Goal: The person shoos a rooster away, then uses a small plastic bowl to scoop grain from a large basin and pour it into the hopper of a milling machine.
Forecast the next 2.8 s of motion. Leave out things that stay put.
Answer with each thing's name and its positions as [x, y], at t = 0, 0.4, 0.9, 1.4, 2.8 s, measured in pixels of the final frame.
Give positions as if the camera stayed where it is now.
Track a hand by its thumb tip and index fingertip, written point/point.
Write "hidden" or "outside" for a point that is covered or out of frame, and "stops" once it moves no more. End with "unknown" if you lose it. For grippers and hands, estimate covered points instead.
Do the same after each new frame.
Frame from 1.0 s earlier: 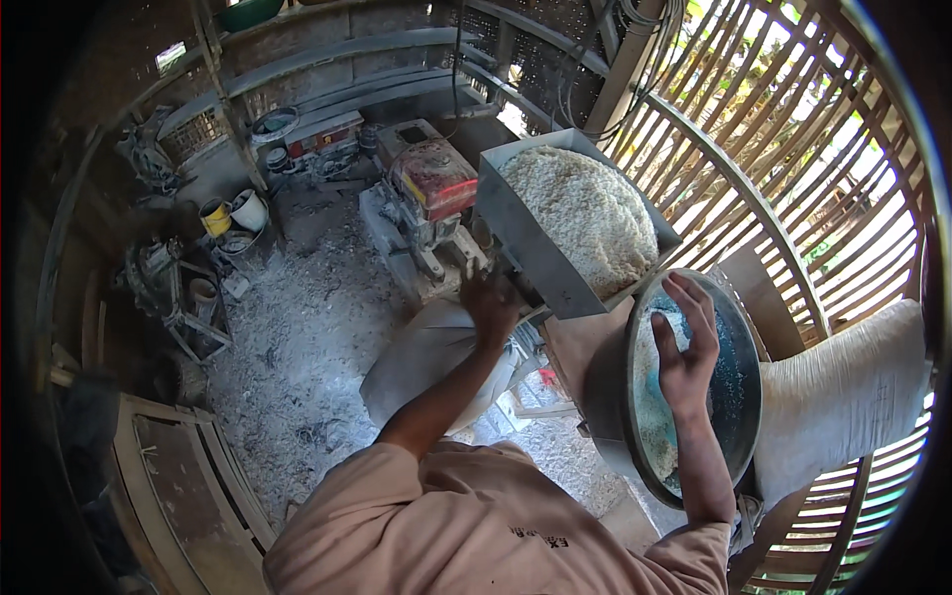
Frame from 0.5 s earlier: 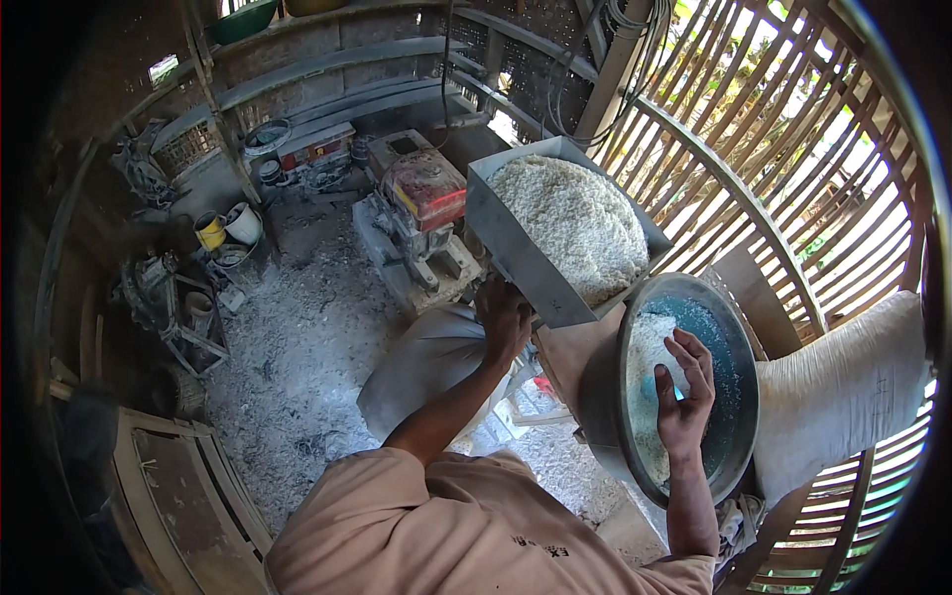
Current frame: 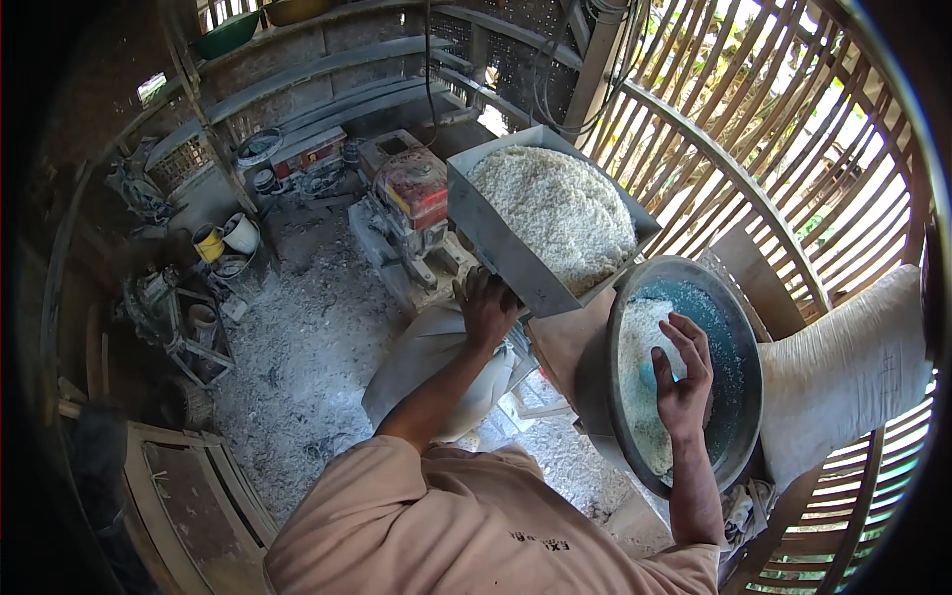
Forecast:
left hand: [514, 300]/[509, 277] [515, 304]/[509, 282] [511, 301]/[509, 283] [510, 303]/[510, 290] [706, 320]/[706, 346]
right hand: [657, 354]/[663, 326] [656, 354]/[661, 327] [650, 355]/[653, 328] [654, 352]/[659, 329] [707, 344]/[716, 309]

